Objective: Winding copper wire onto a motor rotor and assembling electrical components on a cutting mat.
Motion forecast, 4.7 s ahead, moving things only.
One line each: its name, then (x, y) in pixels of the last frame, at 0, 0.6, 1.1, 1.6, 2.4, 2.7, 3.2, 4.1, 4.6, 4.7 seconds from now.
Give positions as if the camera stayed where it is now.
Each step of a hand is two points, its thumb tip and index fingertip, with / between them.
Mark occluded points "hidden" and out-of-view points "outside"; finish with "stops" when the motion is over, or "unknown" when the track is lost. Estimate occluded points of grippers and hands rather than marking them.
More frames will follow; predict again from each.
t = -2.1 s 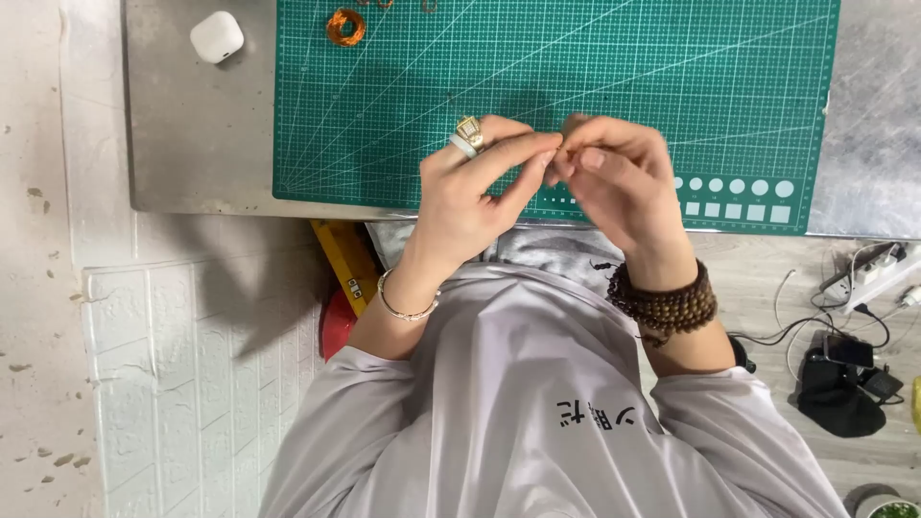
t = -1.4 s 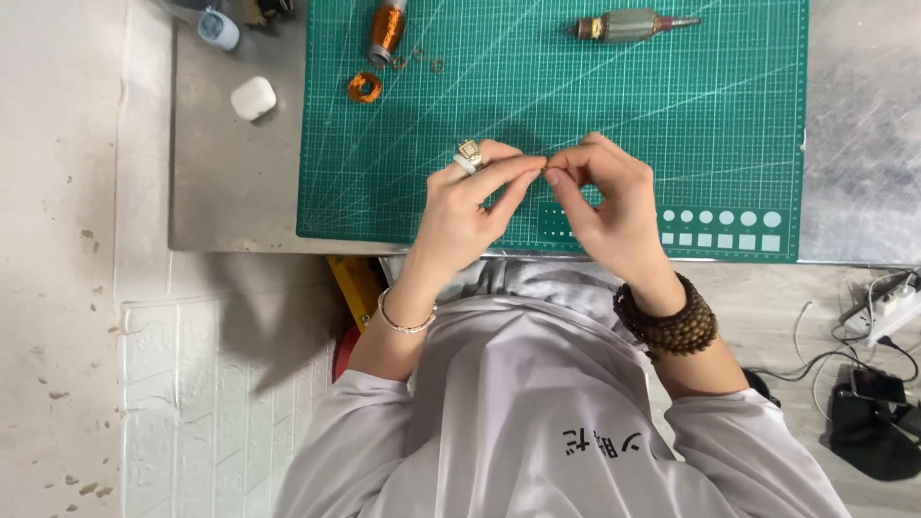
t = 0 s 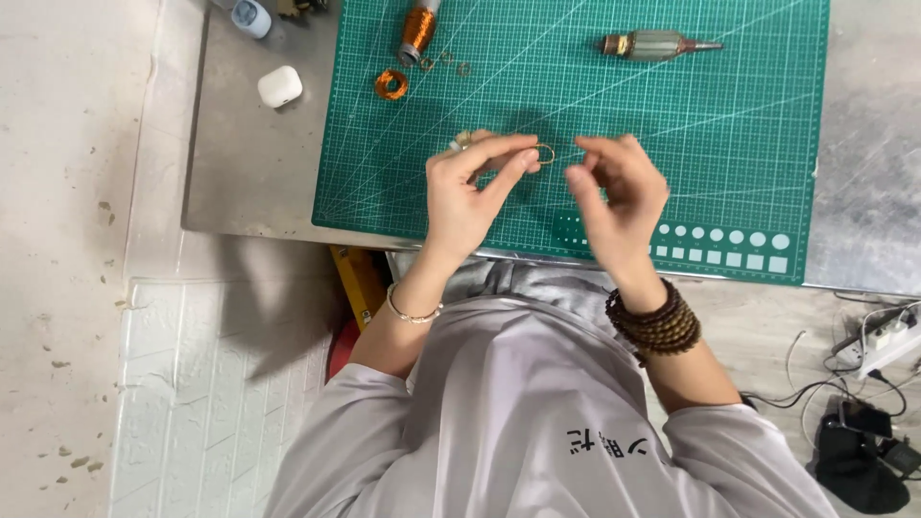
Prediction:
small copper wire loop: (541, 154) (531, 185) (385, 58) hidden hidden hidden outside stops
grey tube spool of copper wire: (419, 27) (419, 27) (419, 27) (419, 27) (419, 27) outside (554, 49) (522, 85) (562, 97) (567, 88)
motor rotor: (655, 45) (655, 45) (655, 45) (665, 34) (621, 66) (625, 61) (614, 50) stops
left hand: (531, 155)/(539, 140) (524, 190)/(530, 167) (380, 54)/(381, 46) outside (464, 9)/outside (435, 13)/(415, 20) (492, 84)/(529, 90) (510, 126)/(501, 132) (548, 148)/(529, 95) (547, 168)/(517, 74)
right hand: (567, 159)/(572, 136) (537, 195)/(533, 184) (627, 67)/(624, 38) (661, 54)/(676, 24) (623, 84)/(628, 54) (617, 87)/(630, 50) (602, 79)/(590, 25) (569, 102)/(572, 120) (573, 111)/(551, 91) (588, 104)/(565, 84)

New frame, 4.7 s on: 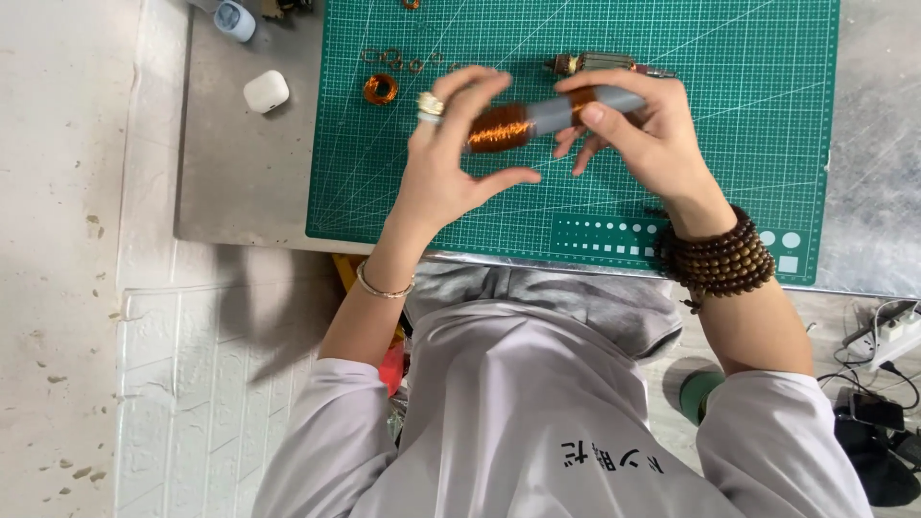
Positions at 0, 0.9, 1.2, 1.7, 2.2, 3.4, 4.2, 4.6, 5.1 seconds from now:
grey tube spool of copper wire: (547, 118) (559, 119) (553, 123) (561, 128) (566, 116) (566, 123) (578, 146) stops
left hand: (541, 178)/(506, 82) (489, 185)/(460, 115) (466, 163)/(455, 127) (505, 147)/(509, 133) (536, 127)/(529, 108) (515, 84)/(503, 36) (549, 128)/(548, 101) (544, 143)/(530, 140) (542, 147)/(530, 159)
right hand: (582, 113)/(557, 90) (606, 115)/(586, 75) (617, 93)/(581, 68) (620, 89)/(579, 84) (594, 82)/(539, 122) (553, 133)/(524, 138) (573, 146)/(531, 162) (564, 161)/(550, 138) (560, 171)/(565, 114)

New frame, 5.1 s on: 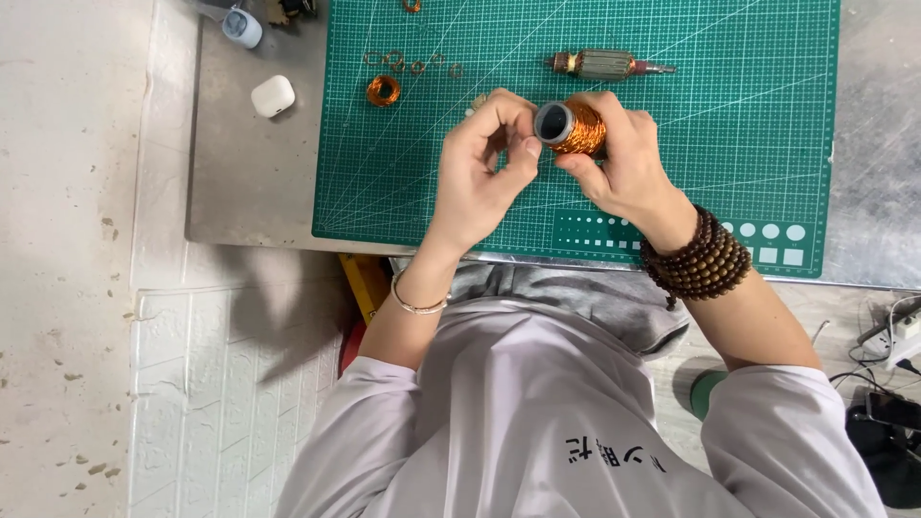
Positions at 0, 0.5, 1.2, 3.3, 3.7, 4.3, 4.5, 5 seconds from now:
grey tube spool of copper wire: (571, 128) (573, 113) (593, 82) hidden hidden (606, 11) (615, 5) outside
thin copper wire strand: hidden (528, 130) (495, 134) (535, 46) (529, 91) (595, 115) (615, 120) (657, 120)
left hand: (542, 139)/(530, 152) (494, 129)/(487, 122) (409, 179)/(410, 167) (523, 56)/(517, 70) (511, 93)/(525, 78) (547, 43)/(543, 63) (580, 21)/outside outside
right hand: (561, 165)/(566, 109) (561, 144)/(562, 98) (573, 106)/(594, 70) unknown

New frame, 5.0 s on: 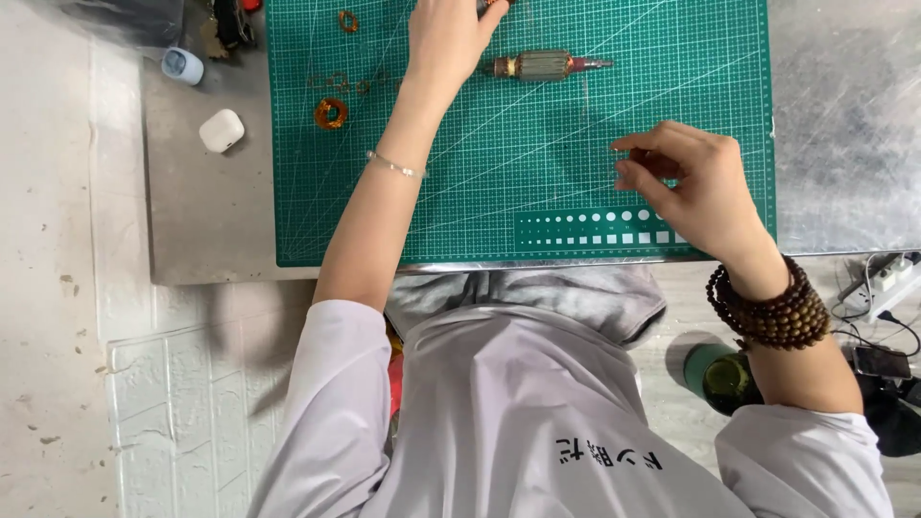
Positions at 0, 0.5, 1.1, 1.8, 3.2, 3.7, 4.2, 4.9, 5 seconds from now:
grey tube spool of copper wire: (494, 6) (466, 31) stops
thin copper wire strand: (590, 122) (582, 165) (558, 187) (559, 169) (654, 151) (685, 149) (628, 137) (533, 158) (549, 153)
left hand: outside/(491, 1) (565, 185)/(570, 155) (535, 209)/(548, 216) (521, 200)/(529, 188) (446, 132)/(459, 134) (444, 124)/(456, 127) (483, 145)/(488, 151) (501, 178)/(527, 170) (520, 165)/(551, 154)
right hand: (621, 163)/(615, 153) (598, 161)/(600, 141) (581, 156)/(585, 144) (579, 172)/(576, 161) (799, 164)/(798, 173) unknown

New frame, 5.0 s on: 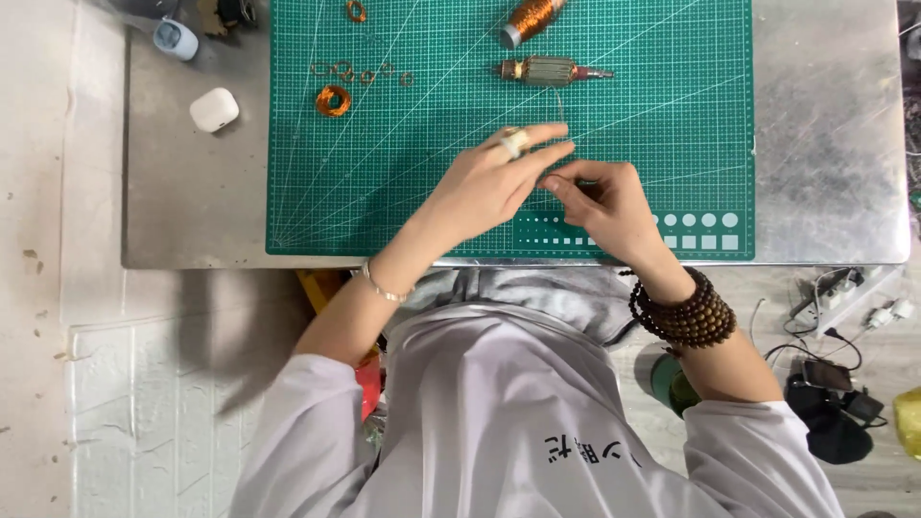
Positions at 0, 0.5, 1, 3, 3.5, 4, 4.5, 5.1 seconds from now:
thin copper wire strand: (557, 155) (580, 158) (638, 148) (602, 123) (534, 119) (576, 116) (535, 121) (540, 91)
left hand: (531, 164)/(561, 155) (562, 160)/(556, 172) (532, 135)/(529, 146) (527, 120)/(532, 121) (527, 121)/(530, 121) (514, 104)/(518, 99) (531, 123)/(529, 132) (522, 110)/(539, 91)
right hand: (556, 181)/(546, 190) (595, 168)/(590, 174) (715, 156)/(712, 171) unknown

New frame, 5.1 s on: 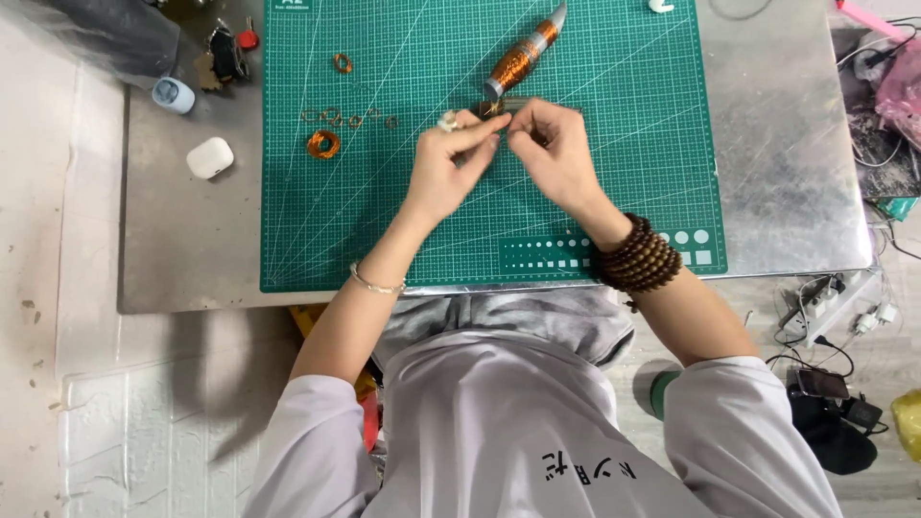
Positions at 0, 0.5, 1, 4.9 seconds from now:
thin copper wire strand: (509, 122) (507, 145) (544, 129) (541, 128)
left hand: (494, 139)/(508, 122) (503, 145)/(490, 152) (496, 134)/(483, 148) (496, 139)/(499, 136)
right hand: (514, 132)/(507, 138) (532, 141)/(536, 151) (606, 116)/(614, 132) (766, 94)/(764, 73)

